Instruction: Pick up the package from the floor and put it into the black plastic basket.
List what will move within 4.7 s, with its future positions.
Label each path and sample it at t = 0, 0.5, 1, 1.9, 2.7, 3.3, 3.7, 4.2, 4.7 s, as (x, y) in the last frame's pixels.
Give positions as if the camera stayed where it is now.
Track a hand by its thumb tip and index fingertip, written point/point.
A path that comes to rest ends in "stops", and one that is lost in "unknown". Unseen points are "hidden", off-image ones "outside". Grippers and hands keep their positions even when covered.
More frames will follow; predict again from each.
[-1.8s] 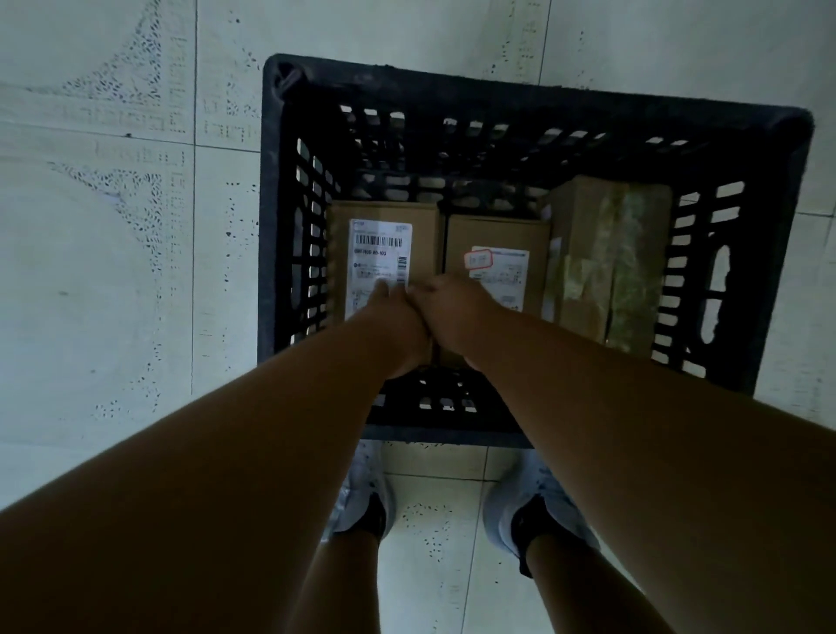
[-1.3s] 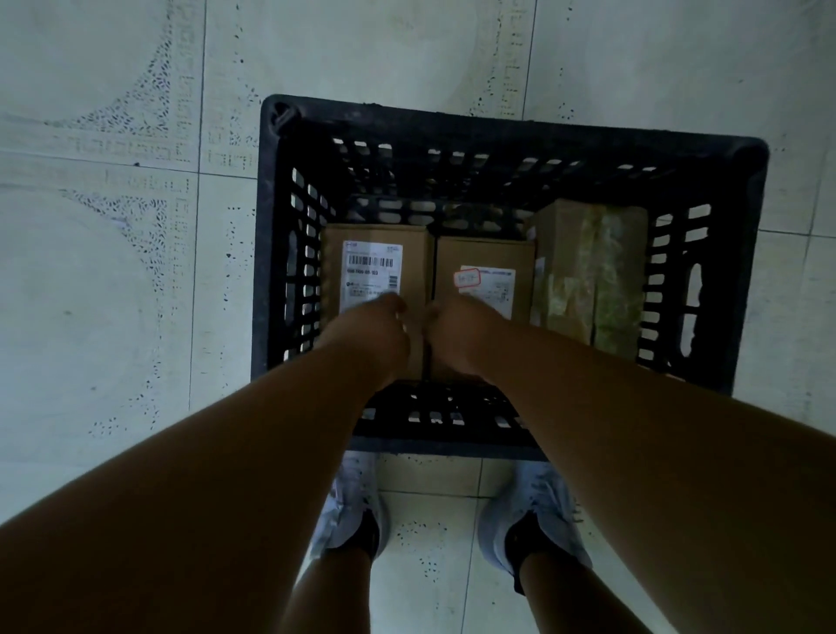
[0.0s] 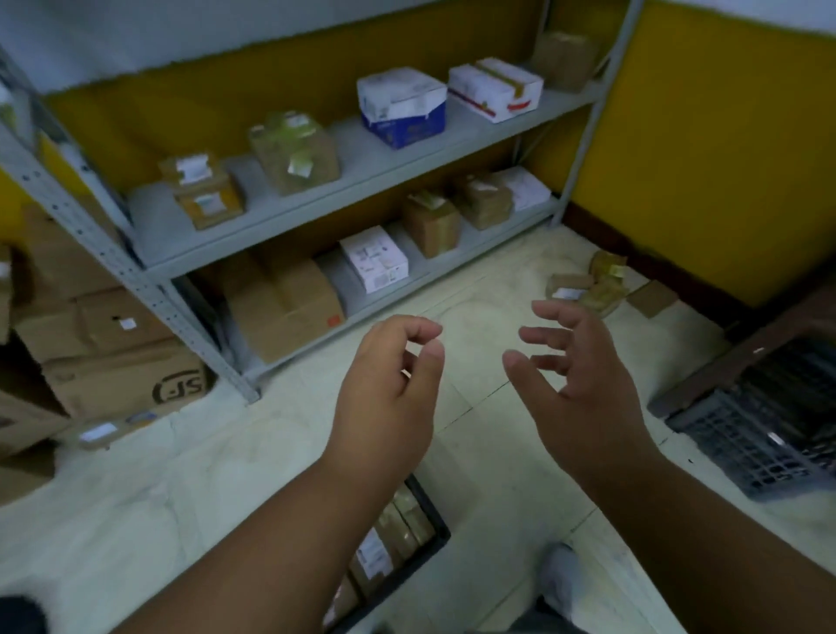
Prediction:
flat brown cardboard box with white label: (652, 298) (652, 298) (652, 298) (652, 298) (652, 298) (656, 296) (705, 230) (774, 57) outside
left hand: (435, 338)/(446, 329) (761, 233)/(775, 224) (707, 120)/(719, 113) (767, 65)/(770, 63) (678, 250)/(676, 251) (652, 284)/(642, 281) (695, 238)/(702, 224) (770, 46)/(770, 40) outside
right hand: (502, 352)/(530, 305) (835, 235)/outside (797, 151)/(832, 126) (806, 53)/(823, 48) (679, 249)/(687, 255) (659, 291)/(664, 301) (716, 222)/(724, 227) (798, 26)/(807, 35) outside/(753, 3)

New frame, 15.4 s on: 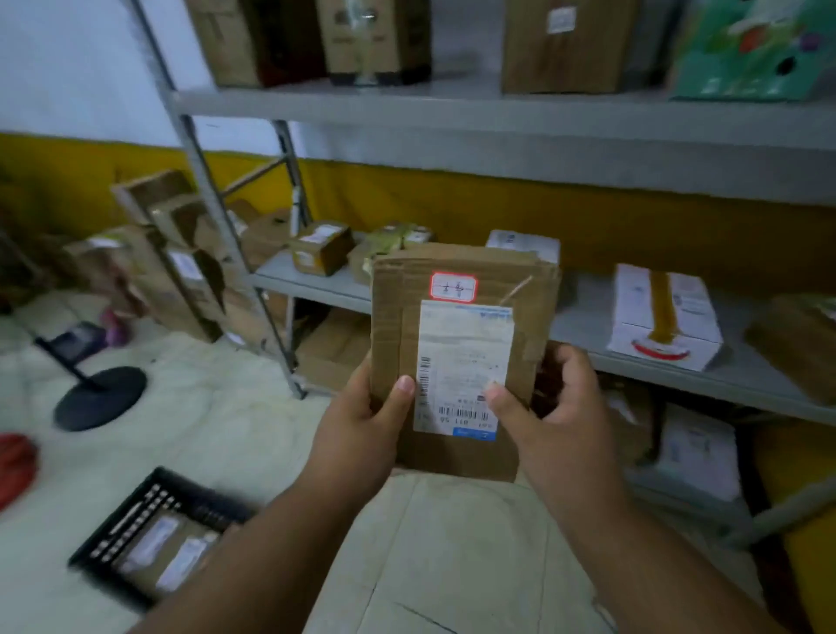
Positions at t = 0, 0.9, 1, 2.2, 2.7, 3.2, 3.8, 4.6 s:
taped brown box with white and blue label: (460, 359) outside outside (107, 494) (134, 537) (140, 528) stops
left hand: (407, 373)/(416, 351) outside outside (96, 508)/(103, 464) (119, 559)/(141, 524) (93, 502)/(111, 489) outside outside
right hand: (486, 389)/(518, 354) outside outside (126, 491)/(137, 491) (141, 538)/(155, 537) (110, 492)/(135, 485) outside outside

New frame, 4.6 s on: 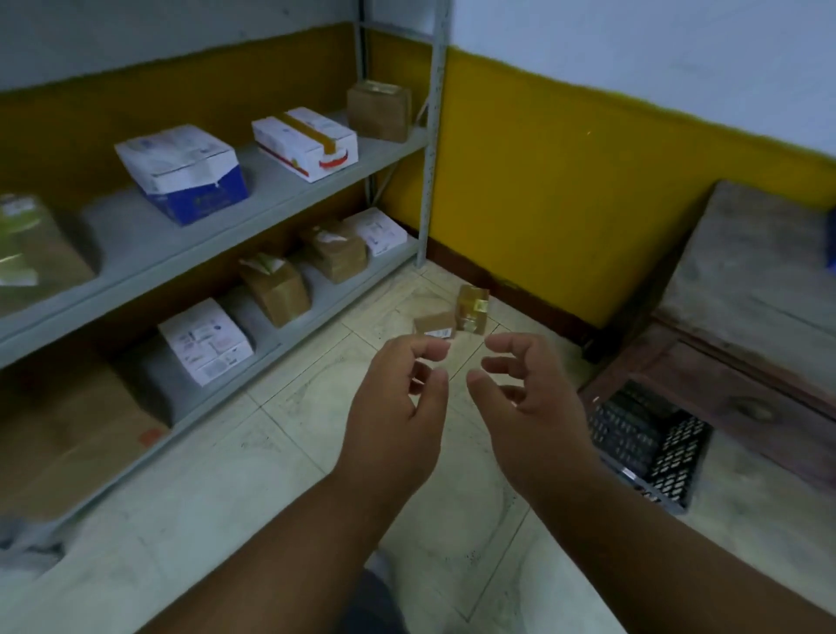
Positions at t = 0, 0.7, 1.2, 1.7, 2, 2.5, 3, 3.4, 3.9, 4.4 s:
brown box with yellow tape and orange print: (473, 309) (473, 309) (473, 309) (473, 309) (473, 309) (469, 290) (464, 155) (448, 88) (365, 129) (200, 456)
left hand: (442, 368)/(454, 351) (457, 167)/(462, 160) (490, 156)/(496, 146) (470, 250)/(472, 249) (465, 287)/(467, 284) (462, 276)/(459, 275) (464, 142)/(456, 147) (436, 97)/(430, 95) (371, 139)/(349, 145) (273, 470)/(199, 509)
right hand: (465, 371)/(481, 343) (487, 168)/(493, 159) (499, 163)/(502, 158) (488, 262)/(487, 261) (478, 293)/(480, 294) (480, 281)/(478, 283) (468, 141)/(473, 145) (457, 86)/(465, 68) (403, 144)/(383, 102) (272, 445)/(220, 402)

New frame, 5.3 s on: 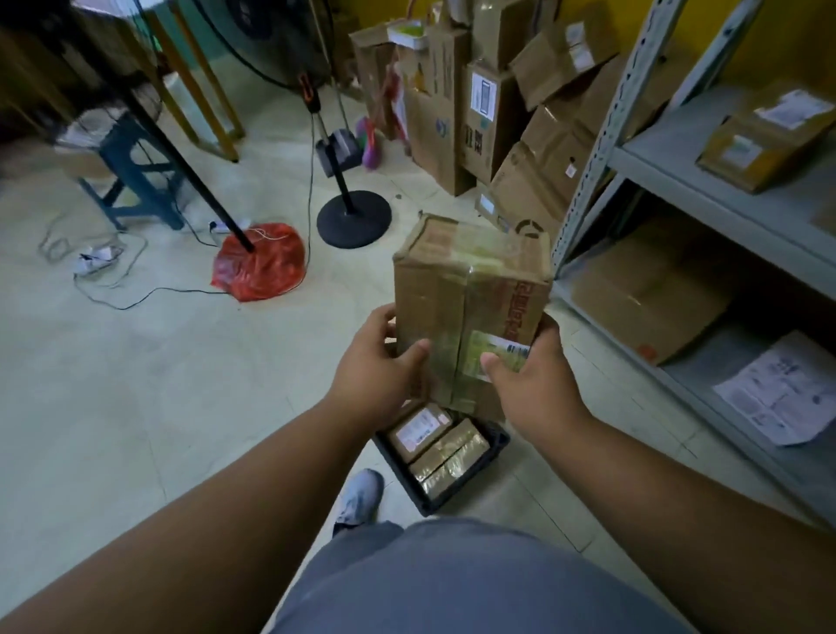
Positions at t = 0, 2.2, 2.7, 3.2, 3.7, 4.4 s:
brown box with yellow tape and orange print: (470, 318) (423, 418) (409, 397) hidden hidden hidden
left hand: (425, 337)/(412, 308) (397, 418)/(411, 402) (425, 364)/(435, 359) (412, 346)/(432, 338) (625, 600)/outside unknown
right hand: (484, 354)/(508, 322) (422, 436)/(425, 439) (446, 364)/(452, 359) (469, 381)/(485, 368) outside unknown

